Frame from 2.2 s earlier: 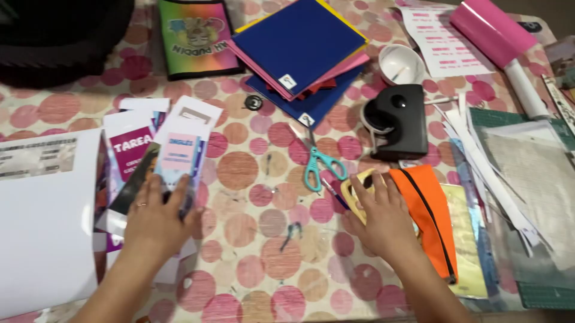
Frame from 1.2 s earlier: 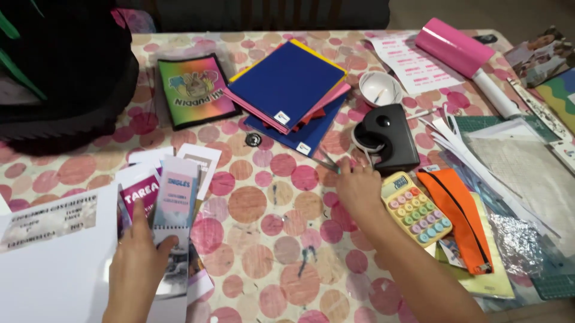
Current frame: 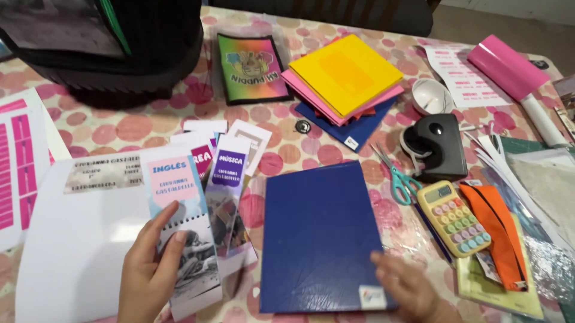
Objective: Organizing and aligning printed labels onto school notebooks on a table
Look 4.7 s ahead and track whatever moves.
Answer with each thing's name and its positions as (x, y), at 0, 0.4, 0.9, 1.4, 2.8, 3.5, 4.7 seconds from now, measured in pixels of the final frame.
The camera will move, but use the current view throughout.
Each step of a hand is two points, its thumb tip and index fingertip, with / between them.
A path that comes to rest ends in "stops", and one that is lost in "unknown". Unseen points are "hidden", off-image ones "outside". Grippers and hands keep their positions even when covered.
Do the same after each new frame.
Inglés label strip: (182, 229) (247, 246) (319, 258) (335, 256) (330, 242) (241, 243) (217, 258)
Música label strip: (225, 197) (225, 197) (225, 197) (225, 197) (219, 224) (222, 196) hidden
dark blue notebook: (322, 237) (315, 253) (310, 252) stops
left hand: (181, 236)/(175, 205) (246, 249)/(244, 218) (322, 269)/(320, 230) (325, 296)/(326, 254) (207, 248)/(196, 222) (230, 265)/(217, 230) (198, 287)/(201, 245)
right hand: (380, 292)/(379, 272) (376, 309)/(359, 291) (335, 259)/(332, 229) (348, 252)/(348, 229) (343, 231)/(343, 219) (275, 231)/(273, 222) (281, 123)/(284, 111)

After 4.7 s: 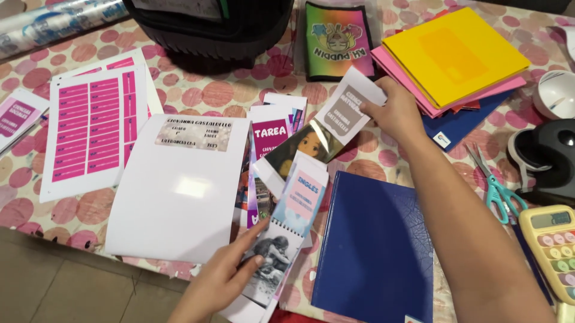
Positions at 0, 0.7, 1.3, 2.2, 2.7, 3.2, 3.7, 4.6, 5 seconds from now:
Inglés label strip: (281, 235) (276, 233) (339, 201) (404, 255) stops
Música label strip: hidden (278, 184) (282, 203) (287, 199) stops
Ciencias Naturales label strip: (316, 135) (321, 149) stops
left hand: (260, 259)/(267, 220) (254, 252)/(259, 232) (272, 240)/(273, 218) (391, 313)/(394, 267) (396, 318)/(398, 271) (396, 320)/(398, 271) (397, 320)/(398, 270) stops
right hand: (363, 107)/(370, 94) (311, 184)/(309, 169) (394, 152)/(388, 130) (424, 189)/(419, 171) stops

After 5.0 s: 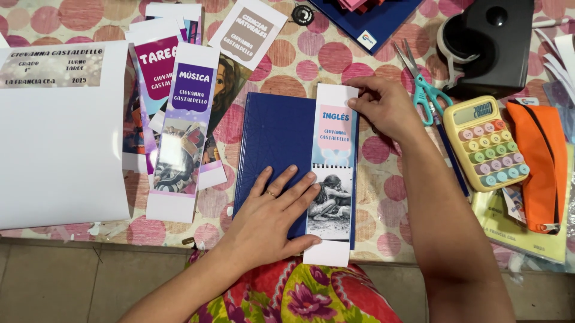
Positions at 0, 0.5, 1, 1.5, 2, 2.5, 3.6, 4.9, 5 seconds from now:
left hand: (319, 238)/(319, 187) (319, 238)/(318, 186) (318, 238)/(318, 187) (319, 238)/(318, 188) (319, 240)/(319, 187) (316, 255)/(319, 186) (314, 239)/(317, 189) (241, 176)/(217, 140) (210, 174)/(173, 137)

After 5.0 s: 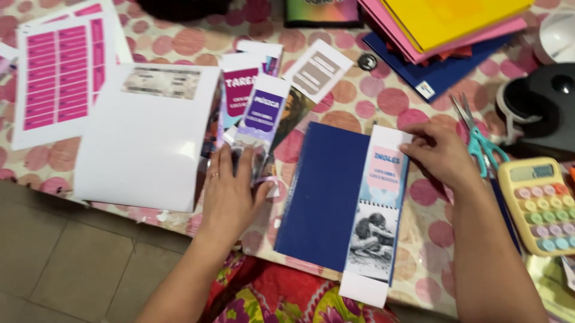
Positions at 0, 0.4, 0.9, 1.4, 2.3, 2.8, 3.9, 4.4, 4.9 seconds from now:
Inglés label strip: (377, 212) (365, 199) (324, 173) (302, 172) (297, 191) (267, 169) (201, 135) (203, 138) (204, 142)
Música label strip: (252, 144) (253, 145) (243, 136) (257, 164) (276, 152) hidden hidden hidden hidden
stack of yellow and pink notebooks: (445, 20) (445, 20) (445, 20) (445, 20) (445, 20) (445, 20) outside outside outside
left hand: (271, 185)/(249, 148) (254, 181)/(231, 143) (247, 161)/(229, 123) (253, 186)/(245, 143) (264, 171)/(280, 157) (265, 175)/(257, 146) (193, 171)/(211, 135) unknown
right hand: (401, 149)/(405, 131) (401, 130)/(409, 115) (364, 107)/(371, 94) (337, 103)/(343, 89) (333, 120)/(341, 108) (410, 77)/(420, 67) outside (378, 37)/(380, 2) (452, 65)/(441, 30)

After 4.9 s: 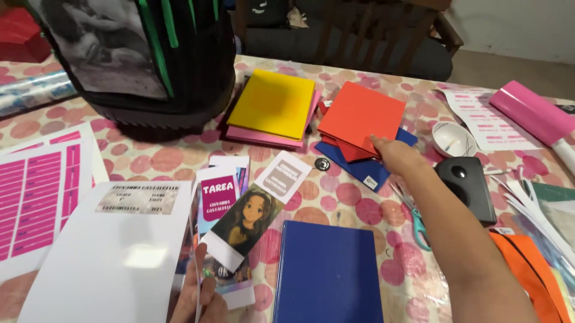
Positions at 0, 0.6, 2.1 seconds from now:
Inglés label strip: (196, 260) (205, 312) (205, 257)
orange notebook: (363, 117) (365, 236) (308, 106)
red textured notebook: (352, 151) (352, 151) (365, 150)
left hand: (197, 290)/(204, 249) (202, 294)/(212, 248) (207, 290)/(216, 249)
right hand: (385, 159)/(371, 135) (443, 277)/(433, 263) (421, 152)/(402, 142)

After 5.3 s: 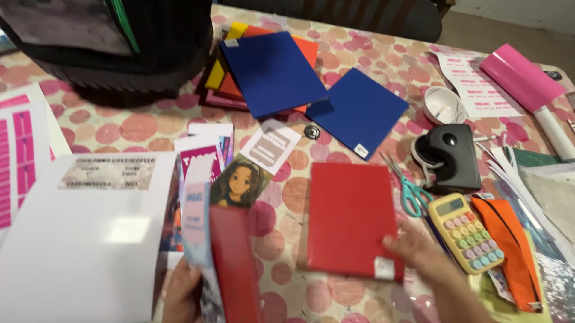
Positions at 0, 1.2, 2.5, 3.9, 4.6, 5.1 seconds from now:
Inglés label strip: (201, 242) (267, 267) (350, 261) (351, 253) stops
Música label strip: hidden hidden (207, 233) (220, 223) stops
red textured notebook: (234, 265) (204, 239) stops
red textured notebook: (352, 220) (339, 251) stops
glossy white sheet with name label: (83, 238) (83, 238) (85, 245) (146, 227) stops
left hand: (205, 267)/(213, 240) (254, 261)/(243, 281) (191, 218)/(176, 196) (345, 299)/(349, 245) stops
right hand: (381, 236)/(377, 222) (279, 200)/(277, 169) (355, 198)/(357, 184) (353, 192)/(356, 181) stops

